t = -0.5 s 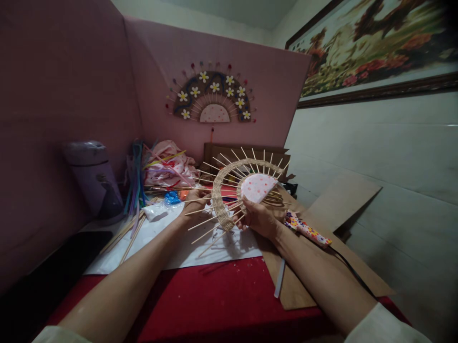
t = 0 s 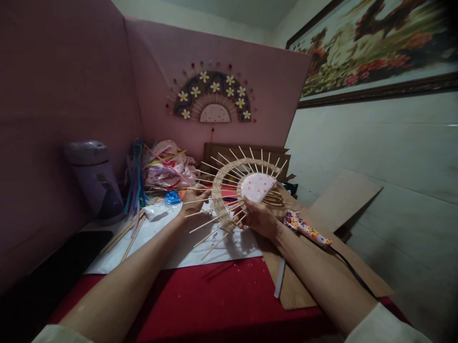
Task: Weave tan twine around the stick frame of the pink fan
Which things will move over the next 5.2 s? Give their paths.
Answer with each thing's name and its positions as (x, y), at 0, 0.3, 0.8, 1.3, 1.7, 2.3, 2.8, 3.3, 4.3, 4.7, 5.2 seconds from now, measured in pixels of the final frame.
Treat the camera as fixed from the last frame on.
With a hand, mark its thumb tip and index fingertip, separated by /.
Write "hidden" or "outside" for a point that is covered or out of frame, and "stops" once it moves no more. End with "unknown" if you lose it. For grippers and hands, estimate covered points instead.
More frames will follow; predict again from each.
tan twine strand: (207, 207) (205, 206) (202, 205) (199, 204) (199, 205) (199, 207) (199, 210) (199, 211) (198, 214) stops
left hand: (215, 190)/(212, 195) (210, 186)/(207, 192) (207, 185)/(204, 191) (202, 182)/(197, 187) (200, 182)/(196, 186) (199, 186)/(196, 188) (196, 185)/(194, 188) (194, 186)/(193, 186) (198, 181)/(197, 183) stops

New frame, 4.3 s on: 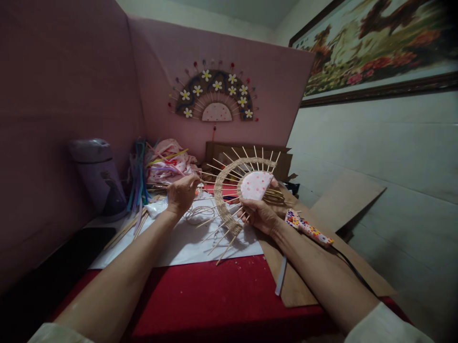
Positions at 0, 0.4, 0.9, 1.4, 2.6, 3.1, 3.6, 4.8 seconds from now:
pink fan with woven stick frame: (239, 191) (237, 193) (235, 193) (235, 194) (233, 196) stops
tan twine strand: (200, 212) (198, 213) (197, 213) (196, 214) (196, 215) (194, 215) (193, 213) (190, 216)
left hand: (199, 180)/(199, 182) (199, 181)/(198, 183) (201, 183)/(200, 182) (200, 183)/(199, 182) (203, 187)/(200, 187) (201, 186)/(198, 185) (201, 188)/(196, 188) (193, 183)/(189, 185)

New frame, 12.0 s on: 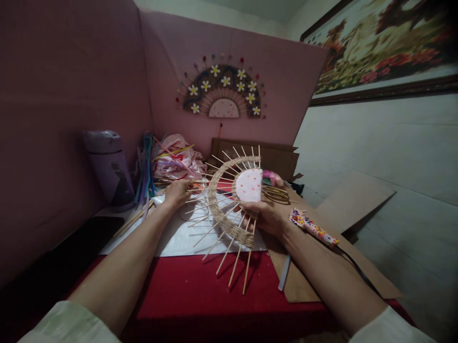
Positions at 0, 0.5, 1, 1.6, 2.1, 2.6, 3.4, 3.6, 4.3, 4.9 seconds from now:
tan twine strand: (195, 211) (195, 210) (194, 210) (195, 210) (194, 211) (195, 211) (194, 211) (195, 209) (199, 203) (199, 202)

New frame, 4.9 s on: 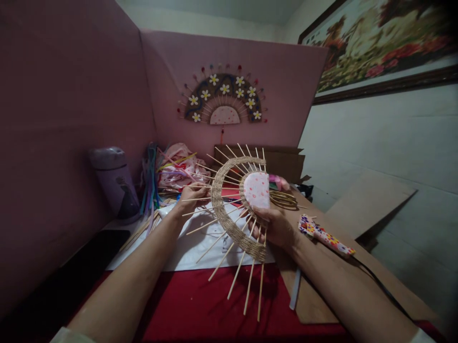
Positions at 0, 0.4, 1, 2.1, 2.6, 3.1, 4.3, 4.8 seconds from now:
pink fan with woven stick frame: (239, 201) (236, 204) (237, 206) (237, 208) (245, 196) (290, 178) (301, 209) (234, 184)
tan twine strand: (203, 212) (199, 210) hidden (195, 212) (207, 210) (231, 224) (238, 218) (238, 218)
left hand: (214, 190)/(209, 191) (207, 179)/(201, 186) unknown
right hand: (253, 208)/(243, 216) (252, 212)/(242, 222) (251, 209)/(240, 217) (254, 215)/(243, 225) (257, 204)/(249, 209) (271, 186)/(266, 185) (272, 218)/(265, 216) unknown

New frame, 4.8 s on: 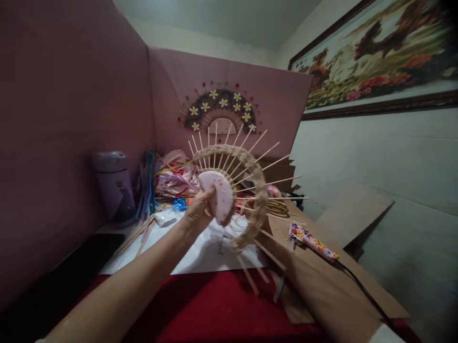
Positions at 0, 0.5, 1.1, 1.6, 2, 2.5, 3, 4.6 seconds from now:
pink fan with woven stick frame: (231, 191) (205, 195) (203, 197) (202, 196) (200, 196) (200, 196) (200, 197) (204, 197)
tan twine strand: (238, 223) (239, 221) (244, 225) (248, 224) (249, 224) (248, 225) (243, 227) (239, 230)
left hand: (218, 186)/(221, 185) (193, 187)/(197, 188) (190, 191)/(196, 188) (190, 191)/(196, 187) (187, 189)/(193, 187) (187, 188)/(192, 186) (188, 189)/(192, 188) (195, 194)/(196, 191)

